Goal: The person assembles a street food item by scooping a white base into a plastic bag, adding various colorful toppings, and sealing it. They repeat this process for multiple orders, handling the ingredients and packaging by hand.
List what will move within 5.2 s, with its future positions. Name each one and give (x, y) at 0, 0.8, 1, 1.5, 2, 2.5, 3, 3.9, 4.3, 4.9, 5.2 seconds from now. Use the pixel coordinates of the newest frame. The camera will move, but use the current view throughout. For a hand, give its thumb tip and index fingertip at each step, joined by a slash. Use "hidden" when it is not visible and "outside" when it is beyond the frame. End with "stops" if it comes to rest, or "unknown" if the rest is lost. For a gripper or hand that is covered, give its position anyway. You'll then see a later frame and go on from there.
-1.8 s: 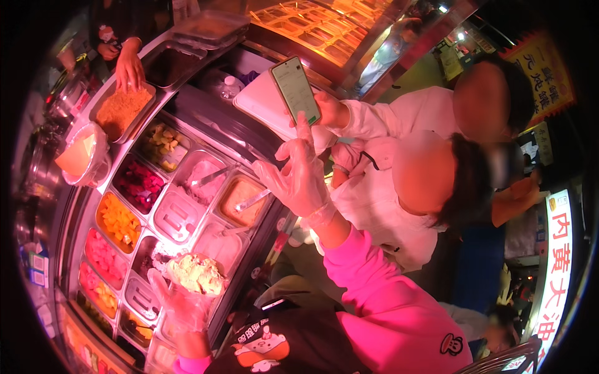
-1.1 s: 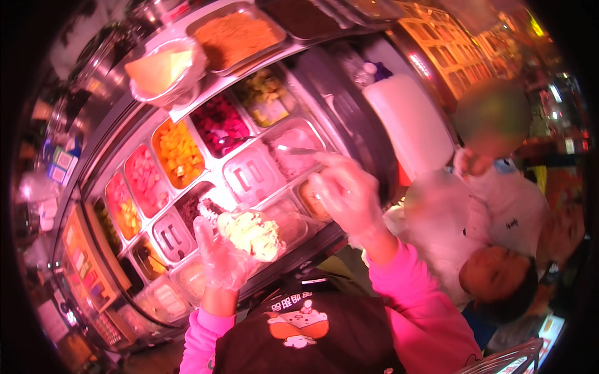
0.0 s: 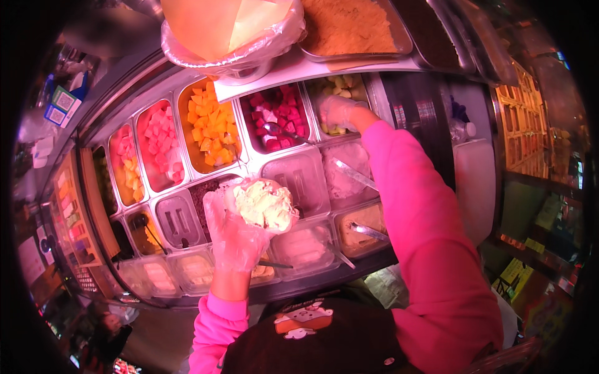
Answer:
cream-filled white mochi wrapper: (264, 206) (276, 187) (281, 192) (240, 197) (226, 210) (219, 220) (234, 226) (260, 177) (246, 184) (200, 220) (174, 241)
metal spoon stained with dragon fruit: (284, 132) (284, 132) (284, 132) (284, 132) (288, 123) (283, 127) (285, 128) (278, 166) (267, 169) (299, 131) hidden
pale yellow-green fruit pieces: hidden hidden (265, 190) (237, 202) (216, 212) (210, 222) (235, 229) (261, 181) (255, 189) hidden hidden
red dragon fruit pieces: hidden hidden hidden hidden hidden hidden hidden (250, 171) (239, 175) (198, 216) (172, 236)
left hand: (206, 196)/(244, 178) (228, 170)/(276, 152) (249, 179)/(270, 161) (226, 196)/(237, 171) (227, 212)/(216, 190) (225, 221)/(206, 202) (216, 232)/(218, 203) (223, 176)/(240, 157) (216, 183)/(225, 159) (185, 218)/(186, 198) (169, 241)/(165, 220)
right hand: (332, 130)/(327, 123) (278, 184)/(273, 176) (287, 177)/(279, 162) (252, 208)/(239, 169) (307, 124)/(310, 123) (296, 127)/(301, 130) (290, 129)/(294, 130) (315, 190)/(310, 182) (313, 205)/(298, 194) (306, 139)/(316, 139) (251, 136)/(262, 133)

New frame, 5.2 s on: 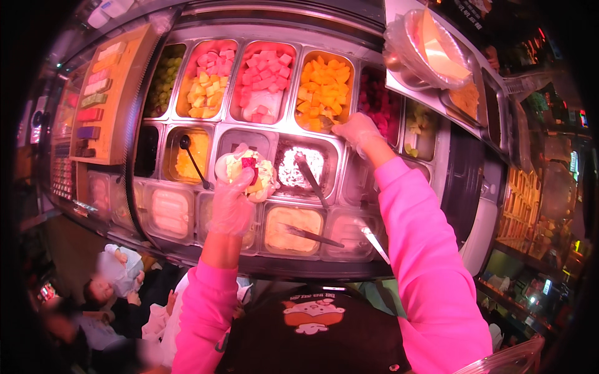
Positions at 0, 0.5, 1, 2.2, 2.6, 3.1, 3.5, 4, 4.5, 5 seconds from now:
cream-filled white mochi wrapper: (248, 174) (236, 168) (254, 161) (288, 131) (268, 127) (266, 139) (274, 144) (286, 141) (260, 158) (226, 159)
metal spoon for orange fruit: (330, 120) (335, 120) (327, 118) (306, 126) (333, 113) (323, 124) (327, 116) (295, 117) (328, 107) (323, 112)
red dragon fruit pieces: (249, 167) (238, 164) (255, 159) (284, 127) (261, 127) (260, 137) (272, 141) (281, 142) (257, 155) (225, 156)
orange fruit chunk: hidden hidden hidden (300, 136) (276, 122) (273, 135) (285, 144) (298, 141) (270, 156) (236, 154)
orange fruit chunk: hidden hidden hidden hidden hidden hidden (318, 111) (277, 130) (247, 157) (215, 165)
left hand: (250, 170)/(243, 149) (237, 172)/(231, 143) (252, 172)/(250, 135) (267, 119)/(278, 110) (243, 122)/(252, 105) (240, 131)/(258, 116) (232, 120)/(272, 115) (249, 102)/(290, 109) (234, 138)/(255, 132) (189, 147)/(222, 132)
right hand: (342, 123)/(349, 126) (347, 123)/(348, 122) (345, 128)/(344, 128) (316, 175)/(317, 149) (347, 134)/(344, 129) (337, 134)/(332, 131) (354, 130)/(346, 122) (327, 160)/(315, 136) (352, 128)/(344, 111) (272, 97)/(269, 93)

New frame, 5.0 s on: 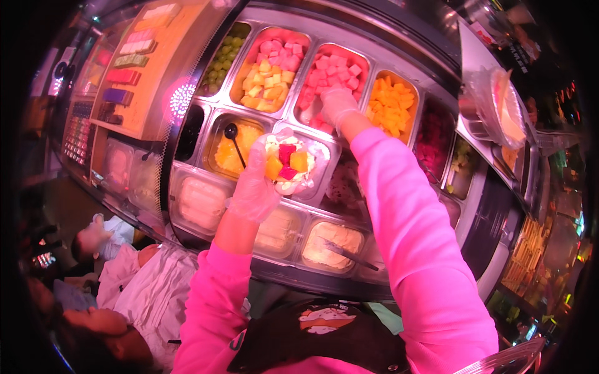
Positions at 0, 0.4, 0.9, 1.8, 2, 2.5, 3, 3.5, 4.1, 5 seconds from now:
cream-filled white mochi wrapper: (287, 164) (276, 153) (251, 144) (241, 141) (235, 127) (243, 124) (242, 133) (247, 132) (244, 147) (234, 163)
red dragon fruit pieces: (286, 161) (277, 148) (263, 144) (241, 139) (242, 130) (244, 110) (244, 119) (246, 125) (250, 132) (239, 146)
orange fruit chunk: (299, 162) (291, 149) (277, 145) (253, 140) (254, 134) (258, 119) (257, 129) (267, 131) (259, 150) (248, 164)
orange fruit chunk: (273, 167) (265, 161) (251, 157) (228, 151) hidden hidden hidden (233, 138) (228, 161) (220, 177)
pink watermelon cube: hidden hidden hidden (235, 136) (236, 131) (237, 118) (238, 128) (250, 123) (242, 143) (234, 158)
yellow pineapple chunk: hidden hidden hidden (252, 97) (240, 133) (246, 134) (244, 145) (251, 146) (243, 165) (235, 180)
pale pink fruit piece: hidden hidden hidden hidden hidden hidden hidden (224, 105) (227, 146) (220, 163)
left hand: (250, 143)/(284, 133) (251, 137)/(278, 123) (246, 144)/(261, 131) (205, 132)/(243, 116) (211, 123)/(237, 108) (223, 114)/(239, 101) (217, 122)/(241, 110) (204, 110)/(254, 102) (200, 133)/(244, 120) (194, 148)/(237, 137)
right hand: (329, 104)/(325, 99) (332, 108)/(330, 104) (253, 173)/(243, 143) (250, 105)/(252, 92) (243, 145)/(228, 132) (279, 65)/(278, 58) (291, 65)/(288, 59) (236, 98)/(224, 89) (224, 67)/(229, 63) (218, 76)/(222, 69)

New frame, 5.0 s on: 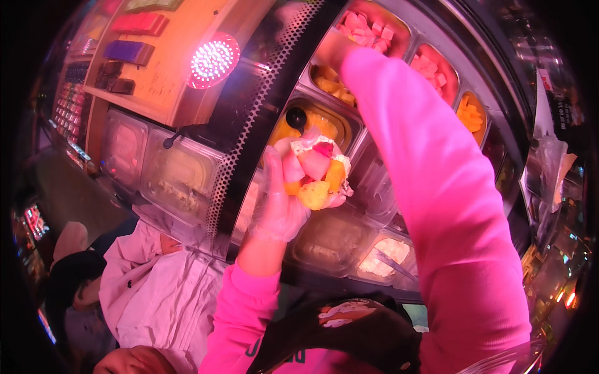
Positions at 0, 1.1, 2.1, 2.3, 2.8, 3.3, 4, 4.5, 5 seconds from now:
cream-filled white mochi wrapper: (314, 171) (403, 281) (424, 292) (419, 287) (421, 280) (430, 287) (439, 284) (455, 305) (447, 310)
red dragon fruit pieces: (323, 150) (420, 262) (441, 280) (434, 271) (435, 263) (440, 266) hidden hidden hidden
orange fruit chunk: (334, 176) (418, 280) (432, 297) (425, 289) (427, 282) (433, 282) hidden hidden hidden
orange fruit chunk: (292, 187) (383, 291) hidden hidden hidden hidden hidden hidden hidden
pink watermelon cube: (314, 164) (409, 271) (431, 289) (422, 280) (425, 271) (431, 274) hidden hidden hidden
yellow pineapple chunk: (314, 194) (395, 293) (413, 309) (405, 302) (406, 293) (414, 292) hidden hidden hidden
pale pink fruit piece: (292, 167) (391, 272) (419, 290) (411, 281) hidden hidden hidden hidden hidden
green grape: hidden hidden (407, 307) (399, 299) (399, 290) (408, 288) hidden hidden hidden
left hand: (260, 145)/(312, 131) (385, 267)/(416, 242) (429, 291)/(436, 259) (419, 280)/(427, 249) (421, 264)/(434, 243) (432, 270)/(435, 246) (435, 296)/(443, 269) (435, 338)/(449, 290) (451, 343)/(458, 292)
right hand: (280, 40)/(285, 31) (439, 266)/(437, 259) (449, 276)/(440, 273) (445, 275)/(436, 273) (456, 260)/(454, 252) (474, 268)/(469, 266) (438, 279)/(446, 276) (394, 345)/(438, 337) (405, 336)/(412, 324)

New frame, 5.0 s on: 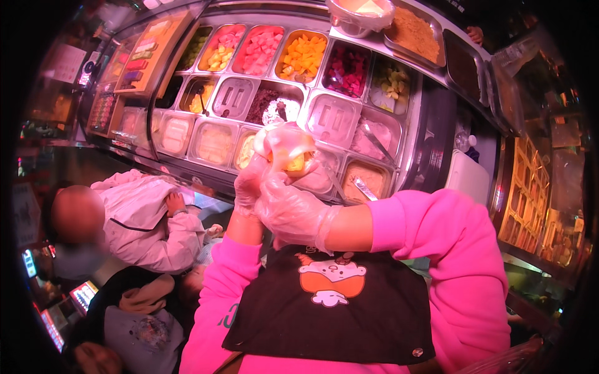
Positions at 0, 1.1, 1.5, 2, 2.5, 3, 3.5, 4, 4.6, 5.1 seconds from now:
cream-filled white mochi wrapper: (285, 150) (300, 183) (289, 171) (280, 165) (306, 183) (297, 183) (296, 180) (294, 166) (309, 136) (308, 129)
left hand: (265, 157)/(282, 123) (291, 200)/(309, 163) (280, 186)/(292, 147) (283, 178)/(288, 142) (303, 191)/(313, 160) (292, 197)/(308, 166) (290, 192)/(305, 165) (281, 174)/(297, 154) (305, 145)/(303, 117) (298, 148)/(304, 116)
right hand: (277, 218)/(278, 197) (298, 156)/(292, 158) (294, 130)/(283, 119) (302, 184)/(283, 177) (292, 167)/(292, 162) (269, 151)/(273, 154) (257, 141)/(258, 146) (310, 215)/(291, 195) (335, 153)/(333, 148) (352, 142)/(351, 134)

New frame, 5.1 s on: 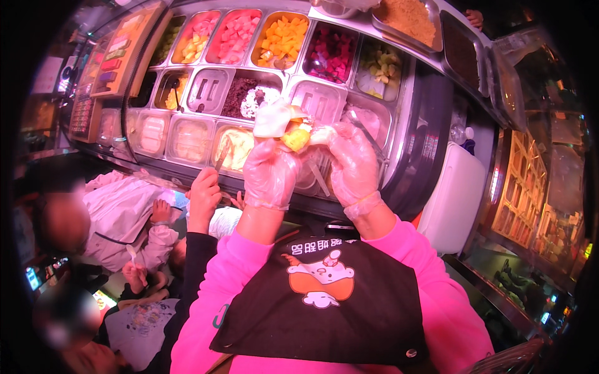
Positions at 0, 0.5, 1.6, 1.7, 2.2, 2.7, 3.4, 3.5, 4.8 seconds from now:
cream-filled white mochi wrapper: (284, 125) (280, 128) (285, 150) (285, 162) (282, 151) (293, 110) (284, 118) (285, 118) (274, 153)
left hand: (271, 148)/(279, 109) (288, 151)/(269, 111) (290, 170)/(276, 130) (281, 165)/(276, 126) (270, 131)/(287, 121) (274, 74)/(275, 43) (276, 115)/(270, 96) (280, 116)/(270, 97) (244, 131)/(285, 121)
right hand: (334, 138)/(332, 128) (343, 131)/(333, 116) (244, 132)/(238, 132) (245, 146)/(240, 146) (260, 82)/(256, 107) (316, 74)/(286, 73) (299, 109)/(301, 101) (300, 109)/(301, 103) (264, 128)/(267, 114)

